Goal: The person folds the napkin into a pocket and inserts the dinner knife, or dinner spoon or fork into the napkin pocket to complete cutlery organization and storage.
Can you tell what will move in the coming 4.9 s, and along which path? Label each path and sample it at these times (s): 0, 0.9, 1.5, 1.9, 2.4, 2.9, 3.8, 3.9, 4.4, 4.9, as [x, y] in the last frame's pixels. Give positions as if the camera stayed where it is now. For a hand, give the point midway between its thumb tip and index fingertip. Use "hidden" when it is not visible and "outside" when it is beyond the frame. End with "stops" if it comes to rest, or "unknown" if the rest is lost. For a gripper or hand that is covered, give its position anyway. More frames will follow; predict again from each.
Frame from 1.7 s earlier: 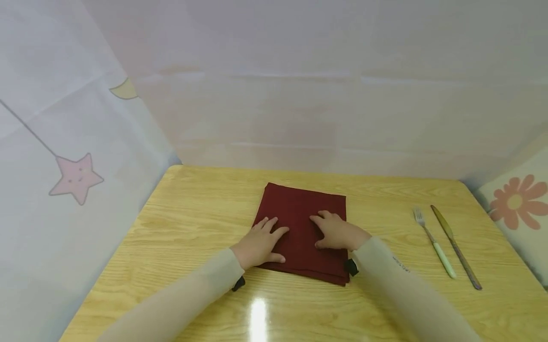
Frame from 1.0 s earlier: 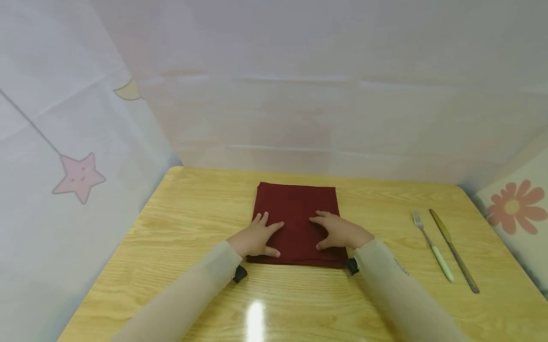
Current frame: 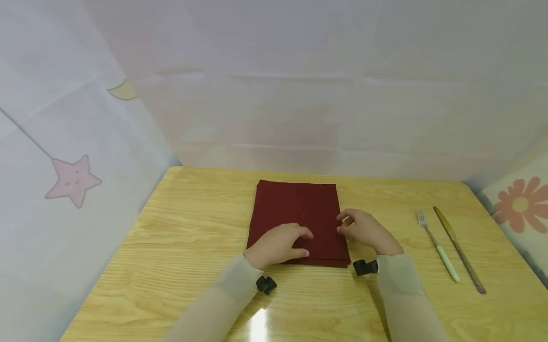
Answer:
left hand: [304, 248] [317, 252] [299, 220] [281, 203] [263, 190] [258, 193] [284, 211] [288, 218] [282, 228] [266, 245]
right hand: [330, 225] [326, 219] [327, 205] [323, 198] [312, 202] [306, 200] [303, 198] [302, 200] [299, 209] [309, 198]

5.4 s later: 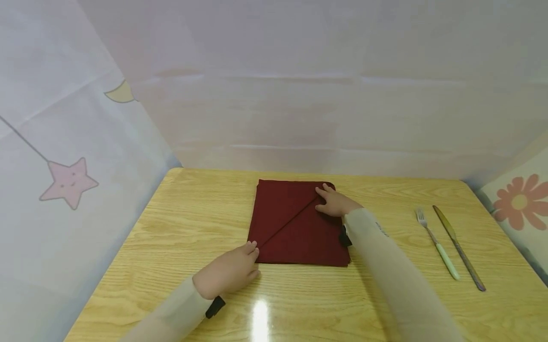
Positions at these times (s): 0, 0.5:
left hand: [251, 264] [251, 252]

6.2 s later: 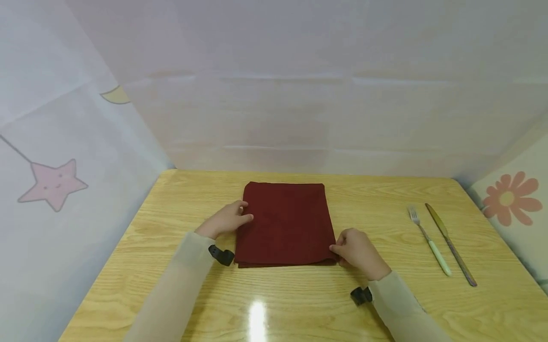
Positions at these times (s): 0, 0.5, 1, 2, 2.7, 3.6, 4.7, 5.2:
dark red cloth napkin: [286, 223] [292, 218] [292, 218] [292, 218] [289, 230] [296, 232] [293, 222] [292, 218]
left hand: [242, 209] [250, 212] [252, 243] [251, 248] [268, 280] [306, 295] [259, 247] [255, 249]
right hand: [328, 251] [328, 238] [326, 252] [327, 250] [323, 240] [314, 217] [307, 235] [310, 230]

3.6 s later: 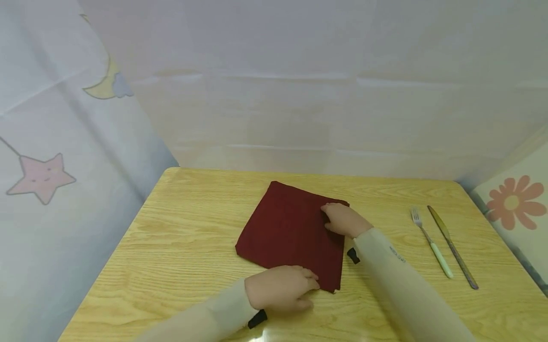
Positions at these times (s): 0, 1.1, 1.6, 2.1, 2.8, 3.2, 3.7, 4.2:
dark red cloth napkin: [298, 232] [296, 222] [295, 218] [296, 219] [296, 221] [295, 219] [294, 217] [293, 213]
left hand: [307, 295] [261, 246] [257, 248] [246, 239] [252, 232] [251, 233] [248, 223] [242, 222]
right hand: [316, 217] [309, 235] [312, 230] [335, 231] [324, 228] [319, 229] [321, 228] [328, 232]

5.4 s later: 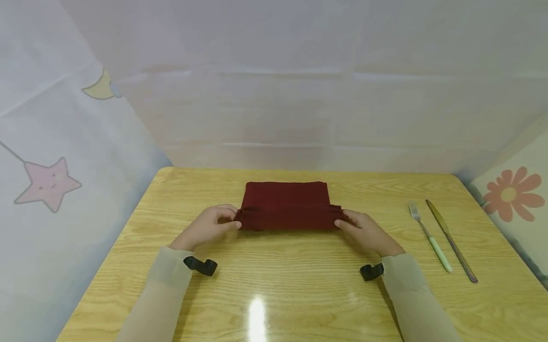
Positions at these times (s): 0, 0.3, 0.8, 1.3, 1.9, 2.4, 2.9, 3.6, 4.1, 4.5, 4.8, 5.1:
dark red cloth napkin: [288, 207] [287, 211] [288, 214] [288, 215] [289, 215] [289, 216] [289, 215] stops
left hand: [231, 227] [231, 226] [241, 220] [240, 225] [241, 223] [242, 227] [242, 227] [241, 208] [242, 207] [246, 213] [247, 209] [244, 203]
right hand: [328, 217] [325, 216] [325, 217] [328, 223] [329, 221] [326, 223] [326, 223] [325, 206] [321, 207] [320, 211] [322, 210] [324, 211]

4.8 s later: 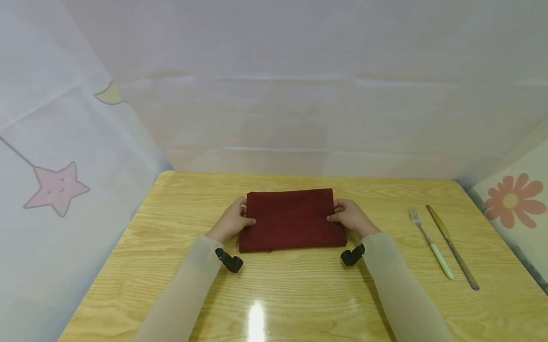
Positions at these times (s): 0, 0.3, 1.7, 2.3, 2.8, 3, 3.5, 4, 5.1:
dark red cloth napkin: [291, 219] [293, 221] [301, 233] [301, 238] [303, 239] [302, 239] [298, 237] [300, 227] [301, 225]
left hand: [247, 214] [245, 207] [250, 227] [244, 235] [268, 248] [261, 249] [253, 248] [253, 235] [254, 233]
right hand: [321, 215] [324, 216] [335, 228] [332, 239] [331, 250] [332, 253] [332, 247] [331, 241] [271, 232]

